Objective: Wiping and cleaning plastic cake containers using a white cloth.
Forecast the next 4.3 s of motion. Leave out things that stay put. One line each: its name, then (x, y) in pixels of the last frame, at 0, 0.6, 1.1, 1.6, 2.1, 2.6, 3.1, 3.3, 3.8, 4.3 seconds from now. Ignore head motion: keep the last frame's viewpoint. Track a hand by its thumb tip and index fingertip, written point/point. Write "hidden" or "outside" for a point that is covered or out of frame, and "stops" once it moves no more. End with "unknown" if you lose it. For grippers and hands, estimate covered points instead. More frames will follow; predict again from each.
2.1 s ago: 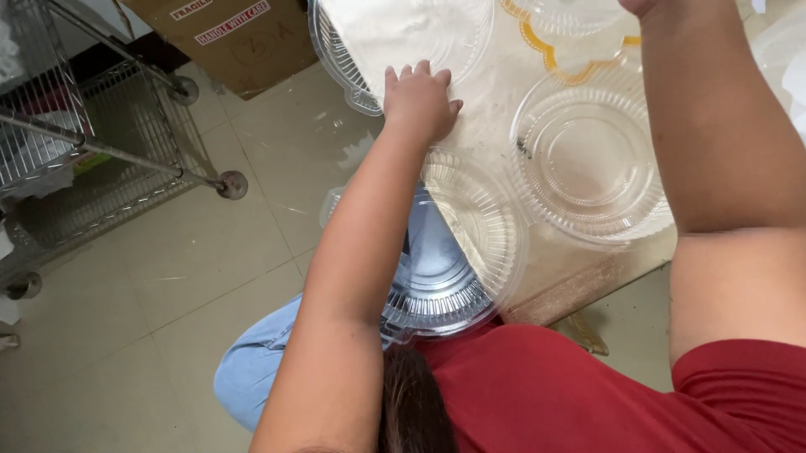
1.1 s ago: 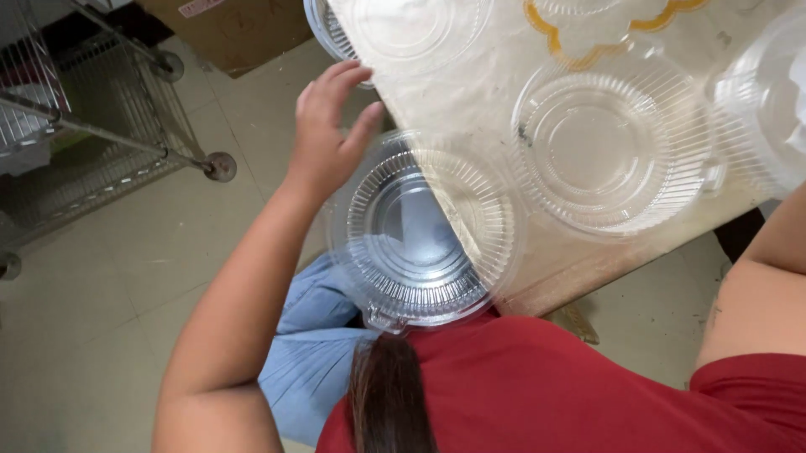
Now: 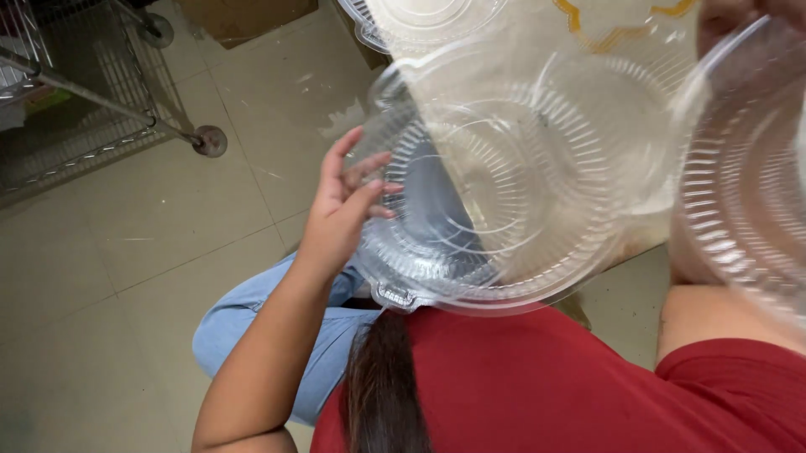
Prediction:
clear hinged cake container: (529, 170) (529, 170) (529, 170) (529, 170) (529, 170) (529, 170) (529, 170) (529, 170) (529, 170) (520, 149)
clear hinged cake container: (655, 176) (542, 168) (542, 162) (539, 156) (547, 157) (535, 159) (517, 162) (514, 159) (511, 160) (519, 150)
left hand: (378, 188)/(362, 135) (318, 213)/(296, 169) (332, 213)/(304, 167) (346, 209)/(313, 167) (360, 211)/(324, 170) (356, 236)/(323, 169) (404, 208)/(364, 138) (460, 223)/(455, 155) (518, 211)/(515, 136) (348, 202)/(310, 159)
right hand: outside outside (759, 47)/(745, 15) (741, 39)/(733, 54) (737, 47)/(752, 60) (704, 41)/(719, 44) (680, 52)/(691, 35) (654, 74)/(677, 18) (599, 108)/(625, 40) (670, 78)/(699, 47)

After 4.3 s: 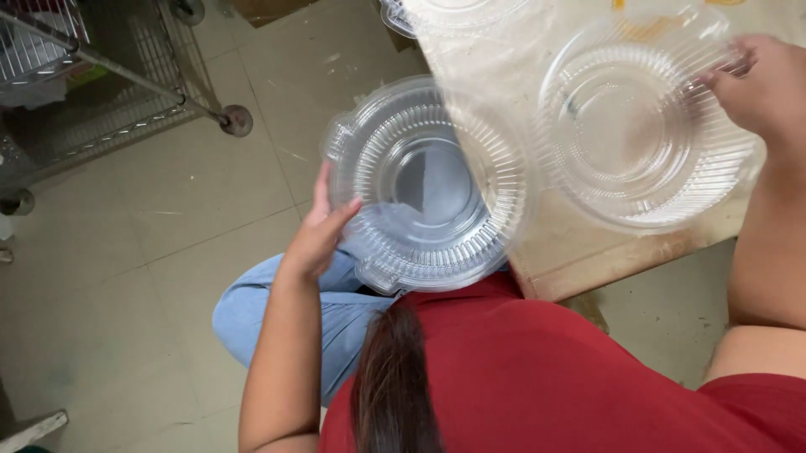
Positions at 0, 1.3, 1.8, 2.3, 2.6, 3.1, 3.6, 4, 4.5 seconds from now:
clear hinged cake container: (535, 154) (532, 162) (542, 161) (548, 157) (548, 160) (551, 166) (551, 166) (551, 166) (543, 153)
clear hinged cake container: (466, 13) (466, 13) (467, 5) outside outside (477, 84) (538, 153) (551, 158) (542, 148)
left hand: (359, 201)/(323, 156) (332, 199)/(332, 161) (349, 210)/(351, 172) (331, 196)/(327, 168) (333, 178)/(314, 150) (336, 186)/(306, 140) (351, 248)/(319, 206) (355, 239)/(328, 199) (360, 231)/(321, 185)
right hand: (700, 81)/(734, 48) (732, 39)/(759, 12) unknown

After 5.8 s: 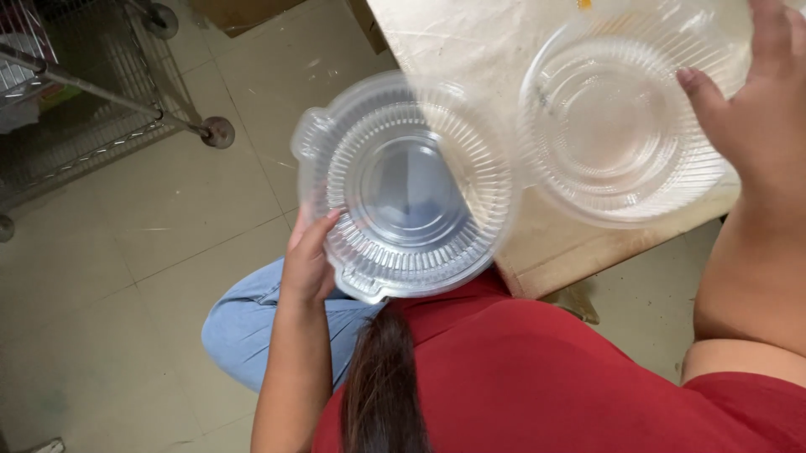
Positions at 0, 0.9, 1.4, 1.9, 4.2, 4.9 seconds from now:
clear hinged cake container: (519, 151) (507, 128) (403, 70) (422, 130) hidden hidden
clear hinged cake container: (519, 148) (505, 129) (398, 73) (415, 137) hidden hidden
left hand: (334, 214)/(334, 178) (219, 257)/(186, 184) (271, 272)/(159, 265) (404, 263)/(278, 273) (237, 248)/(249, 223) (288, 244)/(302, 229)
right hand: (672, 90)/(732, 20) (728, 33)/(704, 5) (661, 93)/(742, 7) (469, 217)/(561, 135) unknown

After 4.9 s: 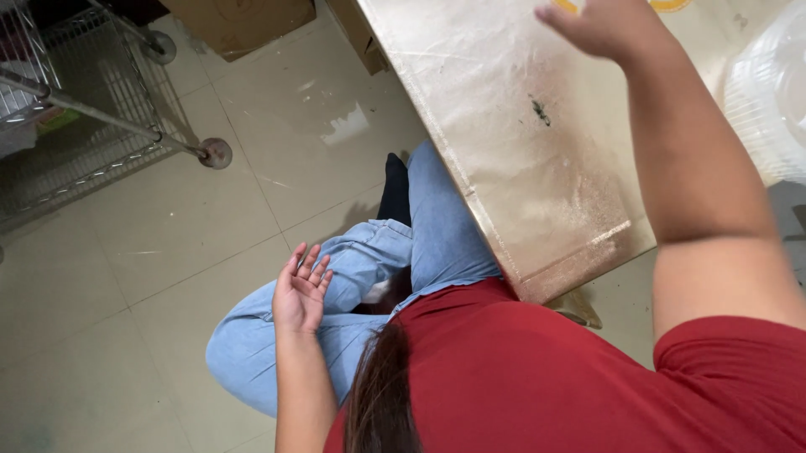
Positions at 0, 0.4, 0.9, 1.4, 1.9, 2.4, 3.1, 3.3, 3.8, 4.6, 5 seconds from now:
stack of clear cake containers: (768, 101) (768, 101) outside outside outside (636, 129) (599, 143) stops
clear hinged cake container: hidden hidden hidden hidden hidden (633, 127) (600, 140) stops
white cloth: hidden outside (788, 88) (773, 98) (723, 100) (477, 165) (504, 201) (499, 204) stops
left hand: (292, 261)/(305, 246) (306, 259)/(312, 248) (311, 261)/(316, 250) (310, 265)/(315, 254) (311, 265)/(317, 254) (352, 238)/(353, 221) (420, 209)/(396, 209) (408, 210)/(389, 211) (383, 203)/(393, 202) (390, 211)/(391, 201) (395, 210)/(392, 201)
right hand: (546, 17)/(573, 7) (772, 56)/(763, 68) (786, 76)/(799, 57) (736, 106)/(769, 92) (684, 117)/(724, 95) (491, 178)/(462, 133) (486, 300)/(468, 252) (479, 294)/(462, 261) (477, 290)/(462, 254) stops

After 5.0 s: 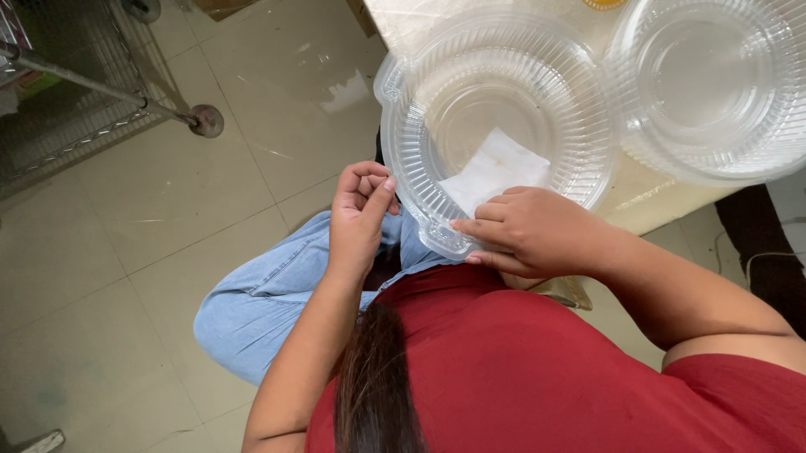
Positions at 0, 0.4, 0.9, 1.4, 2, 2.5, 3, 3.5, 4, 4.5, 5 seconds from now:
clear hinged cake container: (613, 107) (613, 108) (612, 109) (611, 106) (613, 109) (615, 105) (613, 106) (608, 98) (617, 101) (620, 98) (631, 97)
white cloth: (495, 171) (494, 172) (494, 171) (494, 171) (498, 169) (499, 163) (502, 164) (537, 137) (513, 159) (552, 140) (686, 152)
left hand: (389, 182)/(387, 173) (389, 180)/(388, 173) (392, 181)/(389, 175) (390, 182)/(387, 176) (405, 189)/(388, 167) (418, 200)/(390, 153) (419, 202)/(392, 151) (418, 200)/(389, 148) (402, 207)/(385, 139) (405, 202)/(396, 146) (402, 204)/(388, 151)
right hand: (469, 264)/(456, 230) (470, 264)/(455, 229) (469, 264)/(454, 229) (470, 262)/(455, 229) (471, 252)/(454, 225) (474, 241)/(461, 216) (480, 238)/(470, 219) (553, 200)/(537, 177) (482, 246)/(478, 215) (553, 228)/(550, 189) (757, 98)/(755, 97)

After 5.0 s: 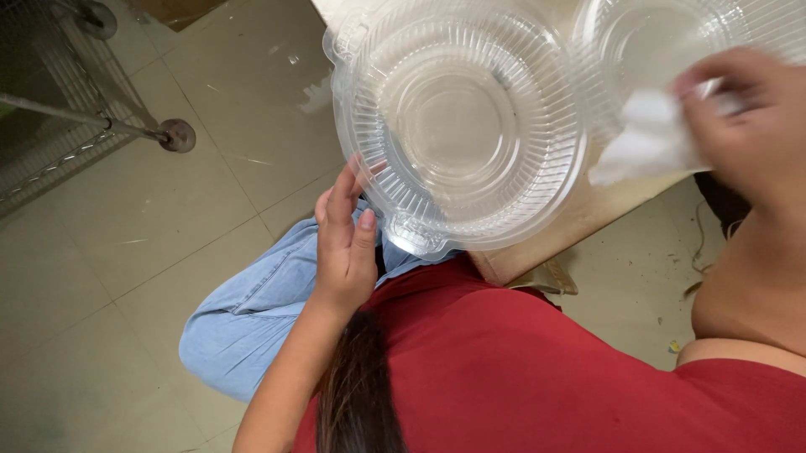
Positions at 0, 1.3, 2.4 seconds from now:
stack of clear cake containers: (579, 101) (574, 103) (563, 96)
clear hinged cake container: (582, 91) (570, 78) (692, 62)
left hand: (371, 213)/(352, 162) (412, 231)/(380, 174) (443, 243)/(424, 233)
right hand: (706, 82)/(706, 80) (569, 153)/(566, 127) (707, 79)/(704, 72)

